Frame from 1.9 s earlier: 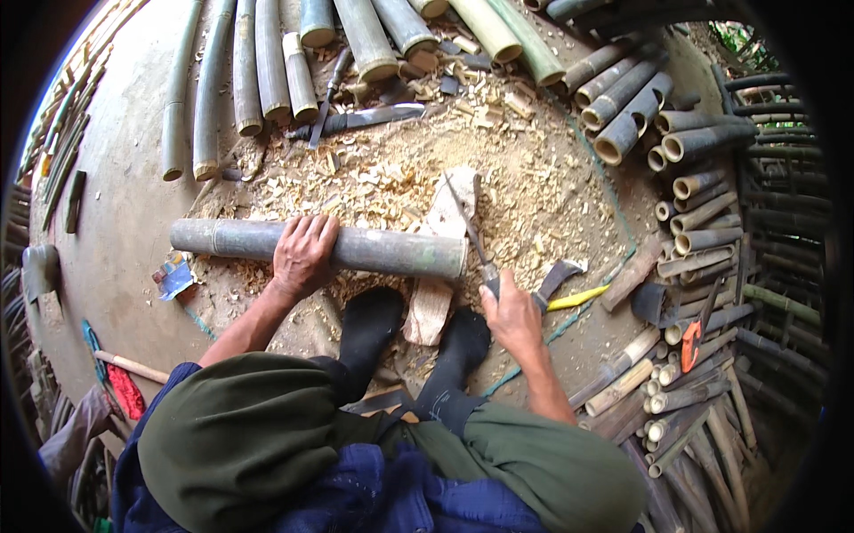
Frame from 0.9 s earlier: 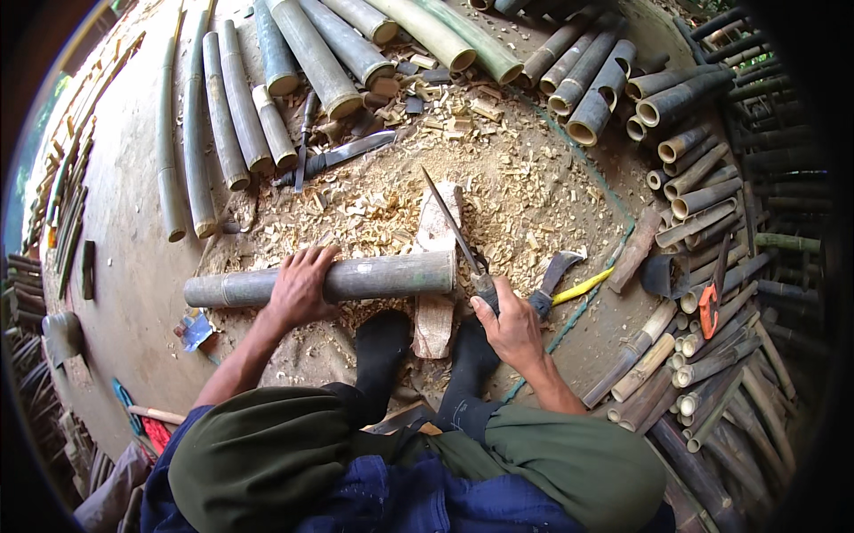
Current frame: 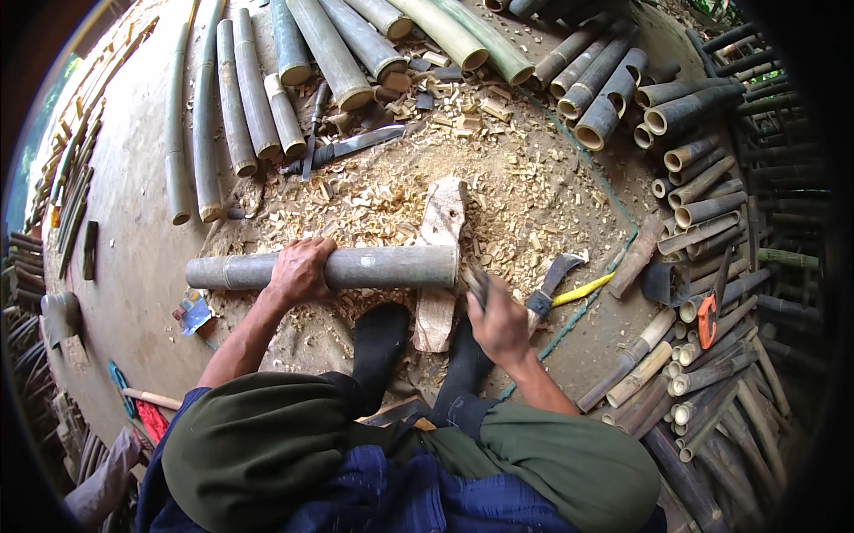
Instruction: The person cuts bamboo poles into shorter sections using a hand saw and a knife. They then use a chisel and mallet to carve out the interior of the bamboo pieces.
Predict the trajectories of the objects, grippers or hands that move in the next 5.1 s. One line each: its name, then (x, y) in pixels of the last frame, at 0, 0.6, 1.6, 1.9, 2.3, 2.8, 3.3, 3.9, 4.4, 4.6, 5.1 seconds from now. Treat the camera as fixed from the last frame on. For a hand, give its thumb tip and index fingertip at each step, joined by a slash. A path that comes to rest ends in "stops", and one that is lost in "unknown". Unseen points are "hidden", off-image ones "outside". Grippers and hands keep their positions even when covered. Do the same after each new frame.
long pointed knife with dark handle: (472, 277) (445, 232) (496, 246) (459, 230) (449, 226) (466, 212) (497, 255) (474, 232) (479, 257) (449, 235) (466, 231)
left hand: (332, 290)/(329, 256) (332, 293)/(328, 259) (334, 292)/(332, 255) (331, 289)/(328, 255) (330, 285)/(327, 254) (330, 273)/(328, 249) (327, 269)/(325, 248) (331, 288)/(327, 260) stops
right hand: (470, 296)/(484, 288) (467, 291)/(483, 284) (477, 289)/(493, 278) (474, 285)/(493, 274) (472, 284)/(490, 268) (480, 288)/(498, 273) (477, 294)/(496, 279) (479, 302)/(498, 274) (472, 300)/(490, 278) (468, 294)/(484, 285) (482, 295)/(500, 281)

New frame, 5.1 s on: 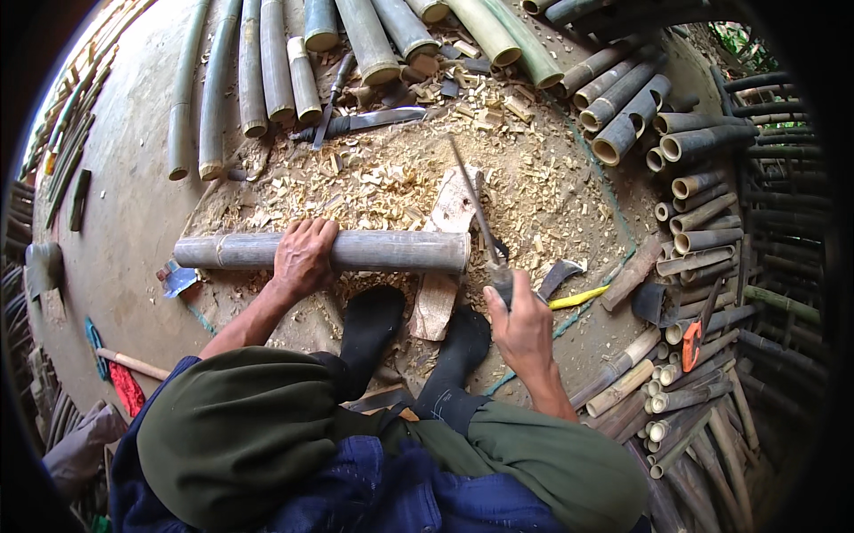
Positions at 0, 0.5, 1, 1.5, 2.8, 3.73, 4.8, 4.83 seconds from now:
long pointed knife with dark handle: (483, 224) (487, 214) (508, 248) (505, 257) (459, 220) (480, 213) (506, 246) (504, 256)

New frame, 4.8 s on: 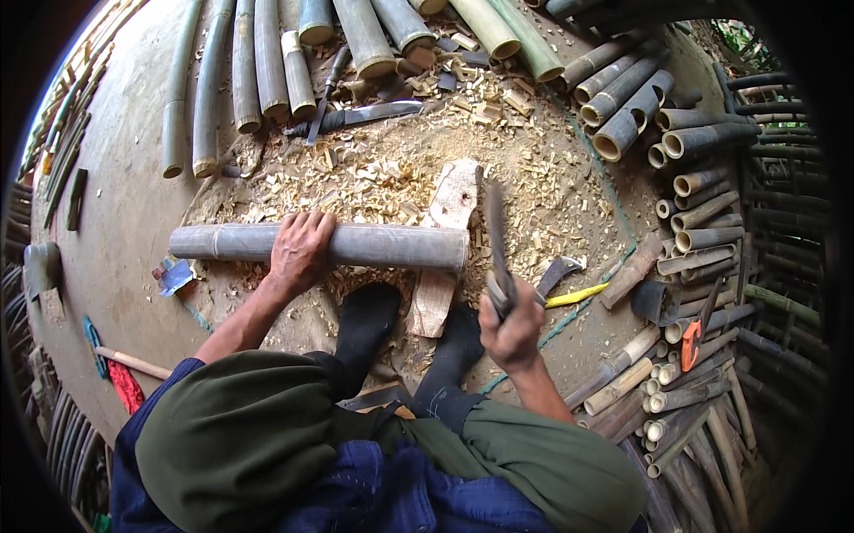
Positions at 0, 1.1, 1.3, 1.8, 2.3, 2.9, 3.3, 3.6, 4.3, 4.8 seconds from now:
long pointed knife with dark handle: (498, 253) (458, 216) (509, 257) (486, 250) (482, 247) (474, 228) (473, 233) (502, 246) (473, 229) (476, 226)
left hand: (324, 248)/(328, 223) (323, 238)/(326, 217) (327, 241)/(330, 217) (327, 242)/(328, 215) (331, 280)/(325, 236) (320, 256)/(322, 230) (321, 255)/(321, 230) (325, 253)/(324, 228) (318, 249)/(318, 226) (322, 267)/(321, 229)

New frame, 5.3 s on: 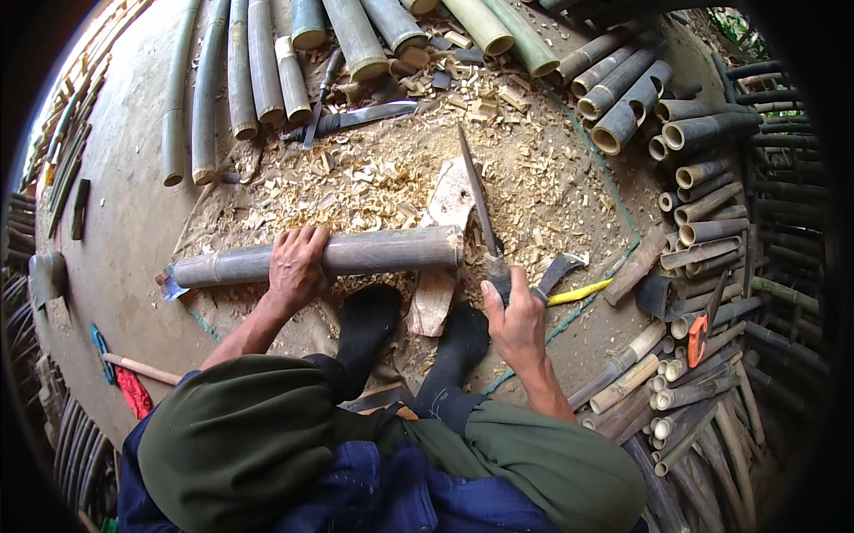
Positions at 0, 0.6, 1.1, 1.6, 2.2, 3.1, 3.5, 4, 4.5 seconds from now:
thick grey bamboo section: (319, 255) (323, 255) (322, 254) (320, 254) (323, 249) (270, 132) (295, 140) (341, 136) (331, 160)
long pointed knife with dark handle: (483, 213) (485, 262) (461, 229) (474, 229) (495, 241) (589, 275) (604, 280) (575, 223) (575, 246)
left hand: (321, 261)/(325, 239) (327, 261)/(328, 236) (325, 259)/(327, 233) (324, 262)/(325, 236) (323, 266)/(324, 236) (212, 80)/(269, 62) (234, 89)/(267, 82) (412, 181)/(381, 120) (453, 219)/(415, 139)
right hand: (487, 287)/(504, 281) (474, 290)/(496, 274) (473, 282)/(493, 275) (479, 285)/(497, 282) (471, 291)/(484, 290) (543, 307)/(542, 301) (558, 311)/(559, 307) (526, 267)/(535, 261) (533, 255)/(537, 257)

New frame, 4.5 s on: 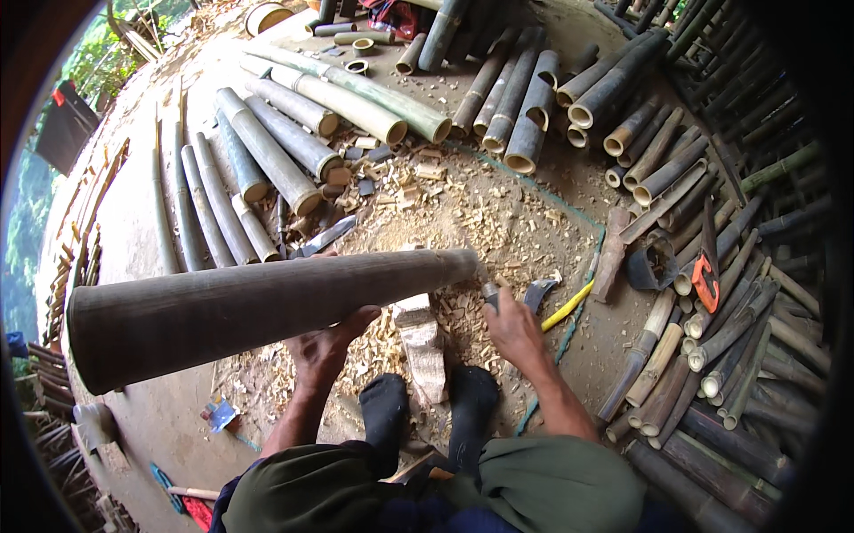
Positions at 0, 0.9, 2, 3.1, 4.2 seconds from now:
thick grey bamboo section: (287, 298) (286, 254) (416, 305) (434, 318) (428, 313)
long pointed knife with dark handle: (487, 285) (595, 366) (580, 360) stops
pale wooden block: (419, 326) (419, 326) (421, 261) (420, 249) (420, 249)
left hand: (384, 309)/(336, 262) (245, 249)/(257, 222) (443, 342)/(405, 315) (405, 366)/(401, 354) (334, 294)/(323, 253)
right hand: (492, 302)/(498, 301) (569, 390)/(590, 383) (471, 268)/(466, 229) (487, 362)/(495, 333) (420, 300)/(461, 281)

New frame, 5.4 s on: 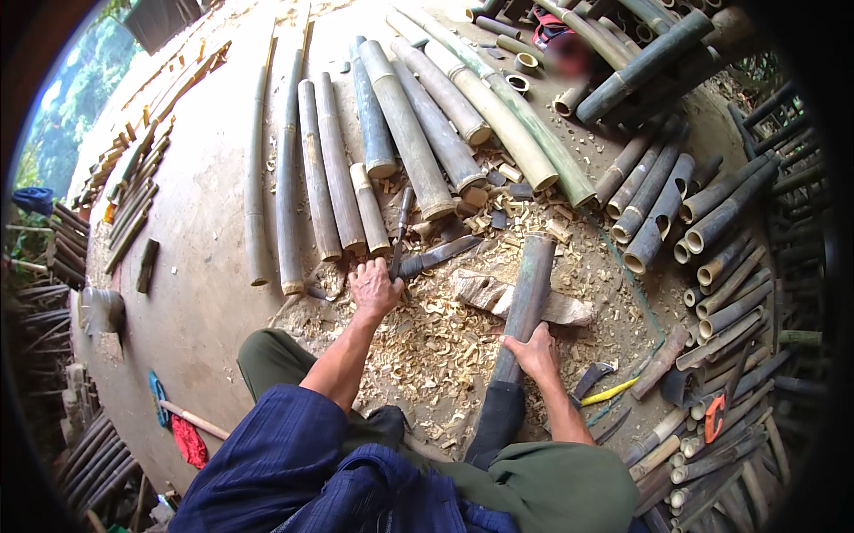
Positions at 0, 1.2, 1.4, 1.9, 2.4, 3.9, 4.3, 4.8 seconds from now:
broad machete with black-wrapped handle: (427, 260) (433, 285) (448, 285) (488, 329) (511, 323) (575, 336) (577, 312) (576, 310)
slimmer grey-brown bamboo section: (336, 161) (336, 161) (336, 161) (333, 158) (350, 173) (640, 408) (618, 373) (610, 357)
left hand: (402, 284)/(383, 270) (370, 259)/(345, 250) (372, 240)/(345, 229) (360, 232)/(334, 227) (372, 241)/(369, 242) (644, 408)/(658, 378) (644, 399)/(660, 359) (641, 382)/(652, 345)
right hand: (506, 339)/(537, 331) (411, 327)/(417, 308) (413, 325)/(423, 314) (497, 372)/(502, 339) (482, 347)/(474, 336) (537, 386)/(558, 357) (539, 359)/(562, 319) (549, 335)/(556, 315)

